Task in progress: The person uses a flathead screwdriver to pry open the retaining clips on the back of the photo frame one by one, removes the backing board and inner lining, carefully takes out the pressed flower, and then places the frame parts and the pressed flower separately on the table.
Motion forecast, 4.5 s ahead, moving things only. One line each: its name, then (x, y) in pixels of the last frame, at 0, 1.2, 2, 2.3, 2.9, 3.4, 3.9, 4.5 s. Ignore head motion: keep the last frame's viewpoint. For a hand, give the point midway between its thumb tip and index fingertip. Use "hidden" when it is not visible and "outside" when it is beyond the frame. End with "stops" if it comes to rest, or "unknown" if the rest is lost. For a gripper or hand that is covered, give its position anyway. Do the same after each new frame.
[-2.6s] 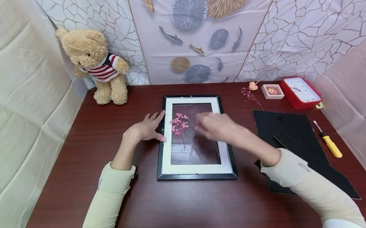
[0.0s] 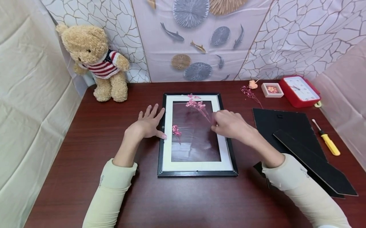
large pink dried flower sprig: (197, 105) (237, 94) stops
right hand: (217, 127) (250, 111) (251, 108) (249, 105) (195, 125) (184, 143) (189, 143) (193, 139)

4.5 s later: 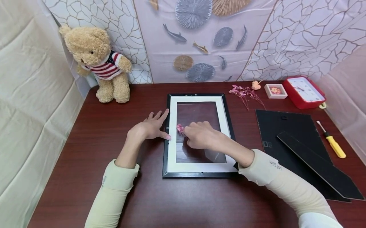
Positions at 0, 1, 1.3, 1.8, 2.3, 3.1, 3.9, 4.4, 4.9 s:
small pink dried flower sprig: (181, 130) (233, 96) stops
right hand: (196, 140) (237, 110) (241, 108) (240, 107) (229, 126) (227, 133) (225, 134) (226, 135) (228, 129)

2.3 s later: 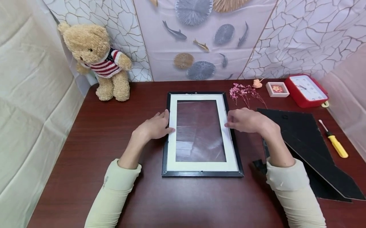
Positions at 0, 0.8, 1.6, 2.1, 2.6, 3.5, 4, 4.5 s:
white rectangular mat board: (199, 130) (198, 131) (197, 131) (196, 129) (197, 127) (239, 123) (264, 127) (286, 141)
left hand: (174, 119) (178, 128) (179, 123) (179, 124) (178, 126) (208, 121) (231, 123) (254, 131)
right hand: (230, 125) (227, 132) (225, 133) (226, 134) (229, 127) (276, 123) (302, 131) (321, 143)

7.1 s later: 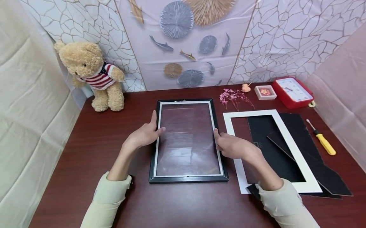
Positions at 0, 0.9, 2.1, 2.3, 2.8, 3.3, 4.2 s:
clear plastic sheet: (186, 137) (191, 135) (192, 135) (192, 136) (192, 137) (191, 138) (192, 133)
left hand: (164, 118) (161, 113) (167, 116) (169, 124) (168, 128) (171, 131) (175, 123)

